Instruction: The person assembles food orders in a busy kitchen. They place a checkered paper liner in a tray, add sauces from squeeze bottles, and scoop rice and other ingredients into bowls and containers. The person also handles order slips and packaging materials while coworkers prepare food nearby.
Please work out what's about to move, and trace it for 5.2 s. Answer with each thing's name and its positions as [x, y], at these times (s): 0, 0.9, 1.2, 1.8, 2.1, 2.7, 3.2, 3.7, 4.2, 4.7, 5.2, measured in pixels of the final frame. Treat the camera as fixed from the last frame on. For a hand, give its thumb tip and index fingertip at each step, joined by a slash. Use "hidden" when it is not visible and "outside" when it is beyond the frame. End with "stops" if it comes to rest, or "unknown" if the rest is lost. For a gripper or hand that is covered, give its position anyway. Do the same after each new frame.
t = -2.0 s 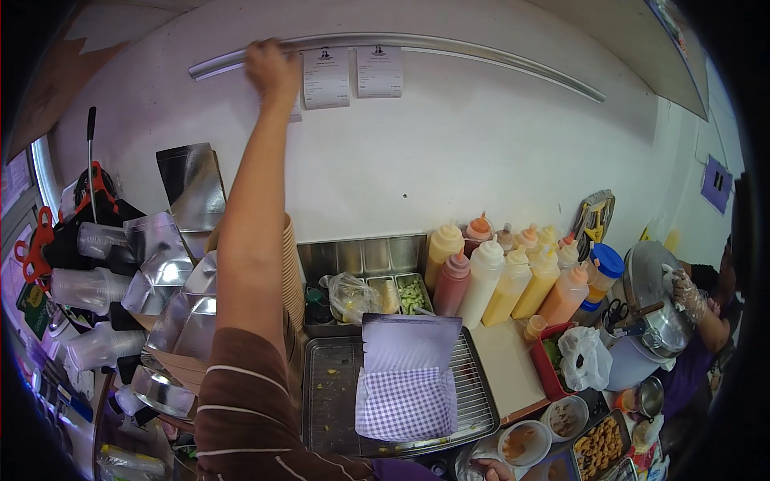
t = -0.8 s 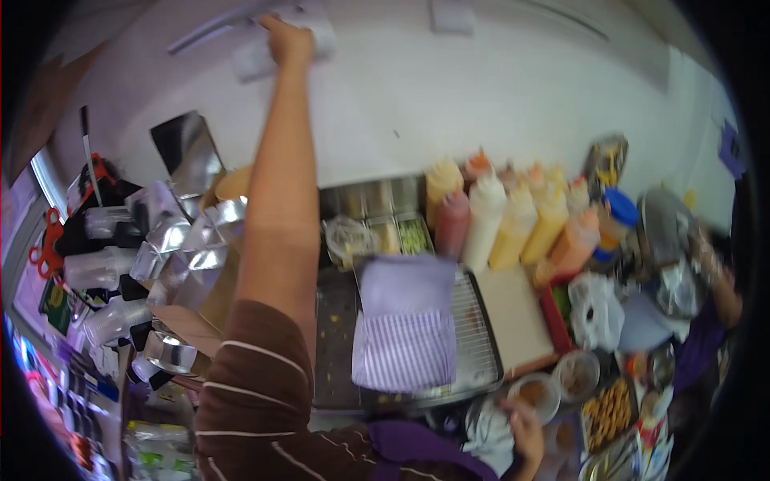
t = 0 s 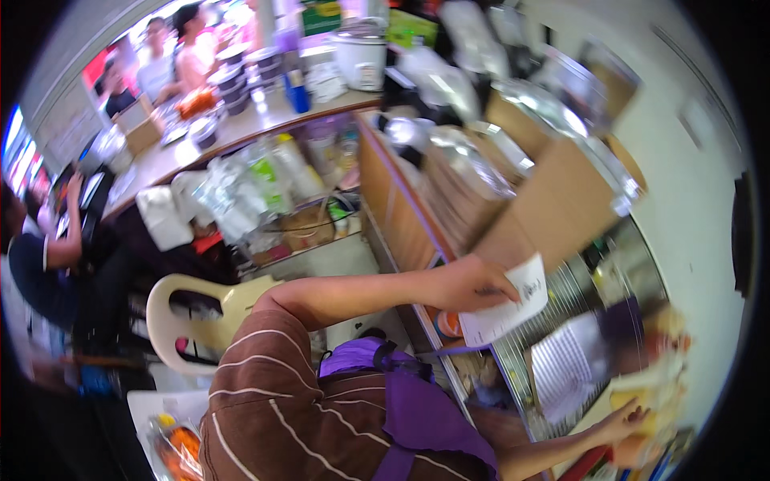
short order slip: hidden hidden hidden hidden hidden hidden [710, 282] [637, 321] [639, 313] [634, 316] [642, 318]
long printed order slip: [505, 303] [254, 217] [257, 203] [278, 138] [406, 173] [591, 318] [629, 311] [621, 337] [623, 332] [626, 330] [640, 329]
left hand: [501, 306]/[521, 302] [242, 192]/[242, 182] [244, 178]/[246, 169] [274, 114]/[279, 107] [401, 157]/[420, 147] [598, 324]/[615, 300] [621, 301]/[634, 279] [633, 306]/[640, 309] [628, 310]/[640, 284] [630, 321]/[638, 319] [634, 326]/[642, 324]
right hand: [633, 401]/[644, 405] [311, 89]/[310, 96] [315, 85]/[313, 91] [320, 105]/[314, 112] [681, 237]/[662, 231] unknown

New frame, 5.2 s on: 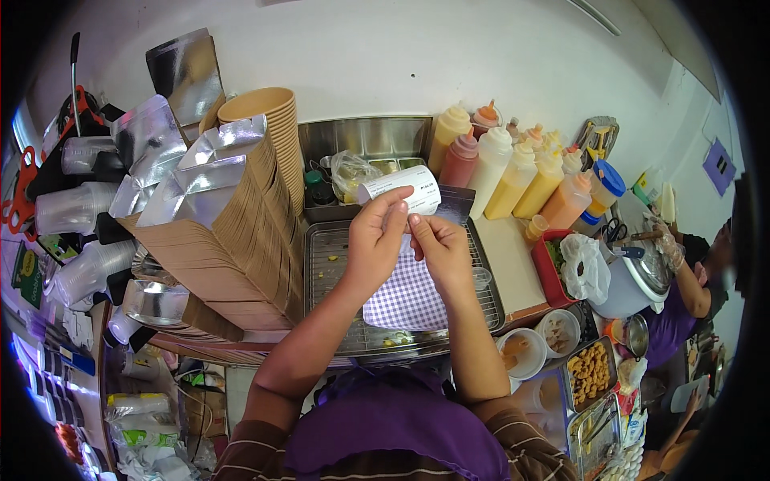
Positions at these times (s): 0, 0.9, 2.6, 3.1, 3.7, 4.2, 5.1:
long printed order slip: [411, 200] [353, 282] [119, 419] [136, 395] [345, 329] [421, 118] outside
left hand: [402, 208]/[408, 193] [297, 348]/[308, 330] [107, 424]/[103, 421] [118, 385]/[111, 358] [344, 314]/[313, 228] [500, 38]/outside outside
right hand: [414, 217]/[404, 231] [324, 370]/[320, 364] [92, 345]/[95, 348] [108, 387]/[109, 375] [364, 297]/[344, 219] [514, 18]/[500, 25] outside

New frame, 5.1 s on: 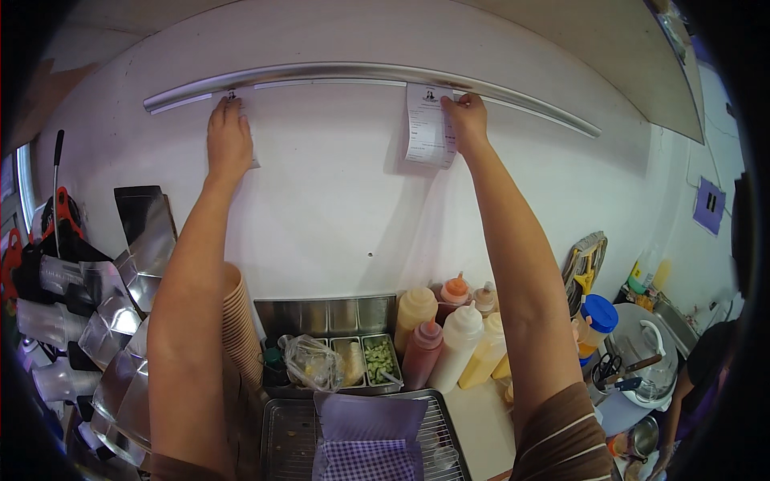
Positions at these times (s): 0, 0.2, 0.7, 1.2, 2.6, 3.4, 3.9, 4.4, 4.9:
long printed order slip: [241, 132] [279, 128] [380, 125] stops
small clear sauce cup with hinged lid: hidden hidden hidden hidden [428, 463] outside [420, 460] [424, 470] [428, 470]
square yellow sauce squeeze bottle: [484, 354] [484, 354] [484, 354] [484, 354] [484, 354] [494, 386] [498, 440] [525, 460] [526, 463]
left hand: [241, 116]/[238, 99] [282, 118]/[281, 96] [377, 111]/[376, 87] [352, 84]/[338, 56] outside/[396, 455] outside/[372, 463] [435, 474]/[424, 444] outside/[436, 457] outside/[437, 456]
right hand: [442, 99]/[456, 102] [440, 96]/[456, 98] [433, 92]/[451, 90] [472, 128]/[485, 120] [418, 469]/[440, 439] [494, 386]/[532, 367] [491, 452]/[524, 426] [523, 462]/[512, 450] [526, 461]/[514, 449]

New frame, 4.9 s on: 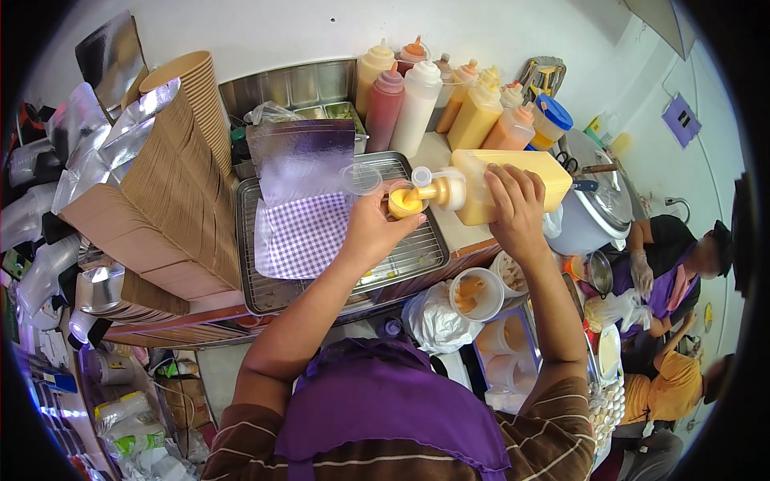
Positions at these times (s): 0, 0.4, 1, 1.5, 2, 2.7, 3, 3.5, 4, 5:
small clear sauce cup with hinged lid: [405, 202] [411, 199] [426, 163] [416, 180] [419, 226] [399, 237] [382, 244] [333, 234] [330, 253] [330, 253]
square yellow sauce squeeze bottle: [503, 186] [503, 188] [460, 168] [445, 127] stops
left hand: [423, 218]/[412, 186] [428, 217]/[417, 183] [432, 186]/[407, 132] [408, 184]/[414, 171] [414, 216]/[418, 220] [384, 251]/[377, 219] [316, 267]/[329, 246] [303, 264]/[311, 236] [264, 260]/[259, 234] [193, 74]/[196, 70]
right hand: [500, 202]/[488, 172] [502, 204]/[493, 171] [451, 170]/[492, 153] [432, 154]/[443, 149] [422, 218]/[416, 217] [405, 230]/[405, 230] [387, 236]/[387, 234] [337, 221]/[336, 219] [341, 226]/[346, 206] [453, 278]/[457, 263]

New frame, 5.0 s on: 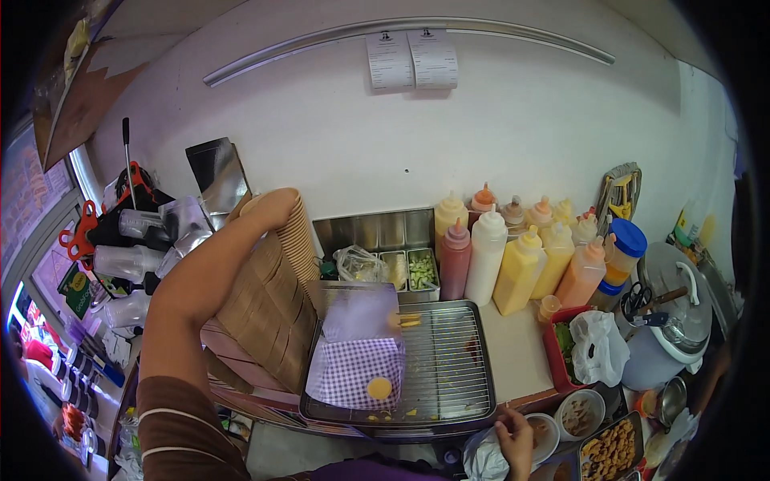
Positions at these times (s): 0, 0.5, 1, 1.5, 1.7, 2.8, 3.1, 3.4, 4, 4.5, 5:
kraft paper bowl: [272, 204] [294, 123] [449, 359] [450, 365] [450, 365] [450, 365] [450, 365] [450, 365] [450, 365] [450, 365] [453, 357]
clear round plastic lid: hidden hidden hidden hidden hidden hidden hidden hidden hidden outside [495, 444]
left hand: [285, 210]/[288, 206] [313, 171]/[317, 157] [445, 395]/[450, 386] outside [392, 470]/[399, 466] [399, 323]/[395, 319] [401, 319]/[399, 316] [407, 322]/[405, 319] [402, 342]/[402, 341] outside [448, 373]/[451, 373]
right hand: [497, 425]/[505, 411] [468, 432]/[474, 416] [482, 451]/[490, 437] outside outside outside outside outside outside outside [512, 473]/[531, 455]

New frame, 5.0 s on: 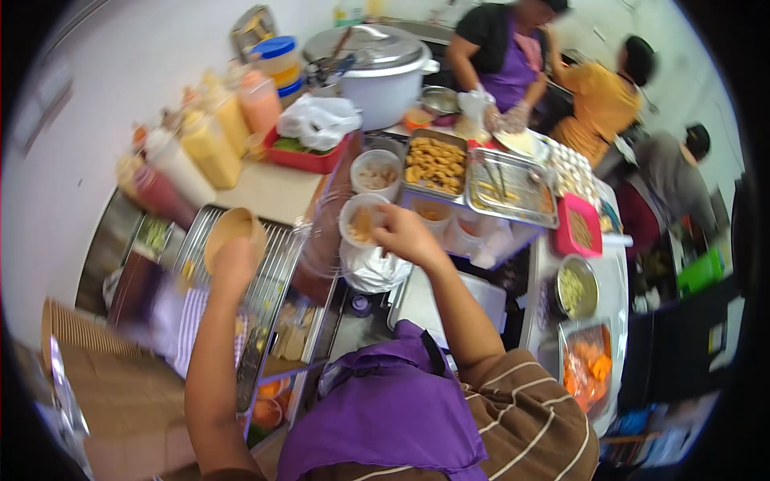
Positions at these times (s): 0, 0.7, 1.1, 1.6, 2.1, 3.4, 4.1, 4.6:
kraft paper bowl: [236, 243] [206, 234] [207, 231] [198, 231] [246, 247] [236, 254] stops
clear round plastic lid: [330, 236] [272, 241] [272, 241] [272, 241] hidden hidden hidden hidden
left hand: [246, 253]/[248, 251] [209, 248]/[212, 249] [206, 248]/[210, 248] [198, 248]/[199, 246] [265, 281]/[262, 272] [333, 305]/[335, 297] [330, 314]/[329, 300] [329, 315]/[327, 301]
right hand: [376, 235]/[371, 215] [295, 245]/[298, 222] [357, 261]/[356, 243] [382, 278]/[380, 263] [380, 289]/[378, 275] [449, 318]/[451, 319] [463, 375]/[455, 371] [470, 373]/[462, 370]

